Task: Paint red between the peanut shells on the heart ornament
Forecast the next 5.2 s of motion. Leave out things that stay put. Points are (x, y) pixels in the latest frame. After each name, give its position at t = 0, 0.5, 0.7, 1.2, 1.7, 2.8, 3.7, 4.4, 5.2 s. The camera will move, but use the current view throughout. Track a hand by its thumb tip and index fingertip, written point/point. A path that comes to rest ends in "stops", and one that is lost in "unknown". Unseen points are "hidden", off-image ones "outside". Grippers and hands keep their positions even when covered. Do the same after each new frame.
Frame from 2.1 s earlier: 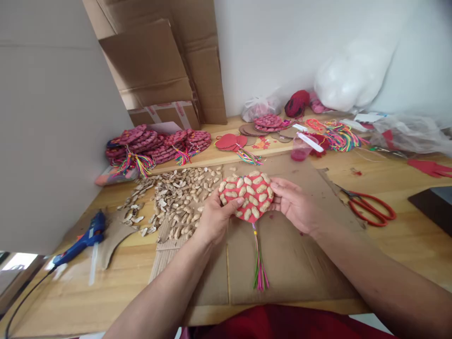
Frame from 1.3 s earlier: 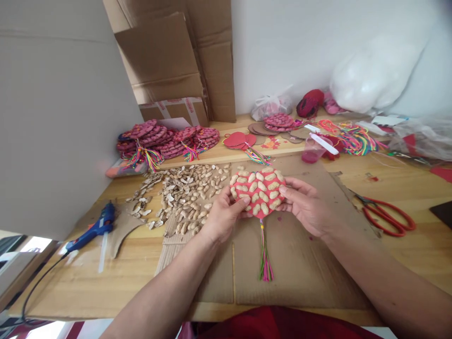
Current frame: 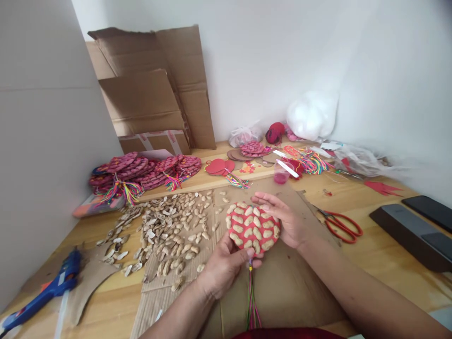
red heart ornament with peanut shells and tassel: (252, 229) (247, 215) (250, 209) (253, 204) (248, 206) (250, 212) (254, 211) (251, 216) (255, 211)
left hand: (258, 250)/(251, 232) (253, 234)/(243, 214) (258, 226)/(248, 213) (260, 221)/(250, 211) (251, 221)/(246, 211) (255, 230)/(246, 206) (253, 228)/(248, 213) (261, 243)/(255, 223) (265, 239)/(256, 213)
right hand: (261, 207)/(256, 196) (265, 206)/(252, 198) (265, 206)/(252, 198) (265, 203)/(249, 199) (260, 203)/(250, 202) (261, 203)/(246, 201) (259, 206)/(247, 207) (260, 201)/(247, 200) (264, 197)/(252, 196)

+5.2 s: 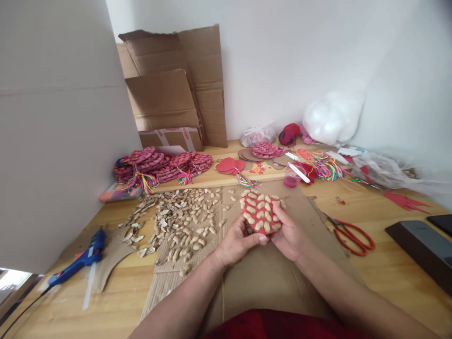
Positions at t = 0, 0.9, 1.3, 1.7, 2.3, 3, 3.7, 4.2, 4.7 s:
red heart ornament with peanut shells and tassel: (262, 212) (254, 204) (250, 201) stops
small clear plastic cup of red paint: (292, 175) (292, 175) (292, 175) (290, 181) (287, 202) stops
white paint brush pen: (299, 173) (299, 173) (299, 173) (296, 172) (292, 196) (294, 202) (296, 203) (311, 194) (304, 194)
left hand: (270, 240)/(263, 214) (261, 223)/(253, 210) (257, 219)/(250, 209) stops
right hand: (272, 200)/(261, 197) (296, 179)/(328, 162) (282, 174)/(296, 153) (283, 178)/(295, 160) (280, 204)/(292, 179) (283, 215)/(300, 185) (299, 207)/(308, 208) (324, 186)/(326, 188) (310, 188)/(307, 191)

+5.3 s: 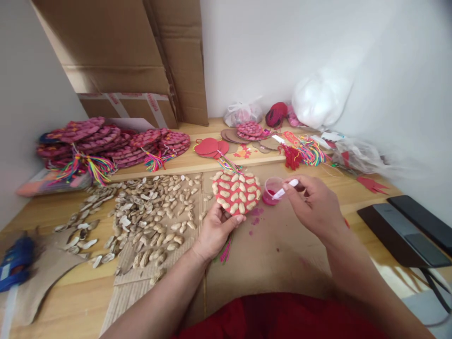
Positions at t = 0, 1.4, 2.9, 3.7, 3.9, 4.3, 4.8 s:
white paint brush pen: (285, 189) (302, 182) (290, 185) (286, 179) (284, 182) stops
left hand: (246, 215)/(235, 199) (247, 217)/(239, 197) (243, 216)/(239, 208) stops
right hand: (285, 185)/(283, 186) (305, 179)/(304, 176) (294, 193)/(295, 180) (289, 185)/(287, 178) (287, 189)/(285, 180) (285, 192)/(283, 181) (284, 193)/(282, 183)

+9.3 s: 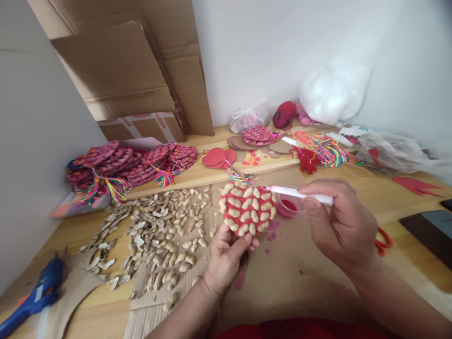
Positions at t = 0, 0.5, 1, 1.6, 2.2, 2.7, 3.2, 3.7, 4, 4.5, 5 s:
white paint brush pen: (301, 194) (305, 192) (306, 192) (297, 196) (299, 196) (293, 197) (301, 194) (293, 199) (294, 198) (304, 193) (301, 194)
right hand: (304, 201)/(301, 192) (310, 200)/(307, 190) (311, 199)/(308, 190) (301, 203)/(299, 195) (302, 203)/(300, 194) (298, 205)/(294, 196) (302, 202)/(300, 193) (295, 205)/(294, 198) (297, 204)/(294, 197) (304, 189)/(304, 191) (300, 190)/(300, 191)

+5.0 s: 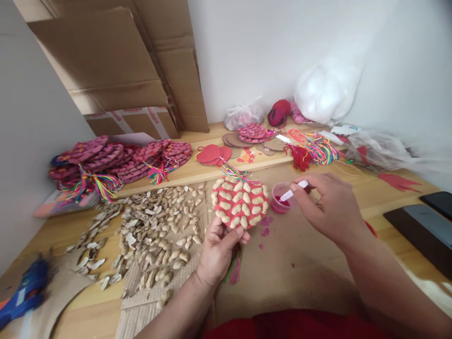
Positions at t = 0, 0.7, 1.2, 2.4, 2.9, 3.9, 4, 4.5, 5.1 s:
white paint brush pen: (294, 190) (288, 195) (283, 197) (282, 199) (280, 199) (284, 196) (285, 195) (288, 193) (286, 192)
right hand: (293, 186)/(293, 187) (290, 200)/(286, 193) (284, 203)/(279, 197) (284, 206)/(277, 201) (282, 204)/(278, 199) (286, 201)/(281, 197) (287, 199)/(283, 195) (290, 198)/(285, 192) (290, 197)/(286, 192)

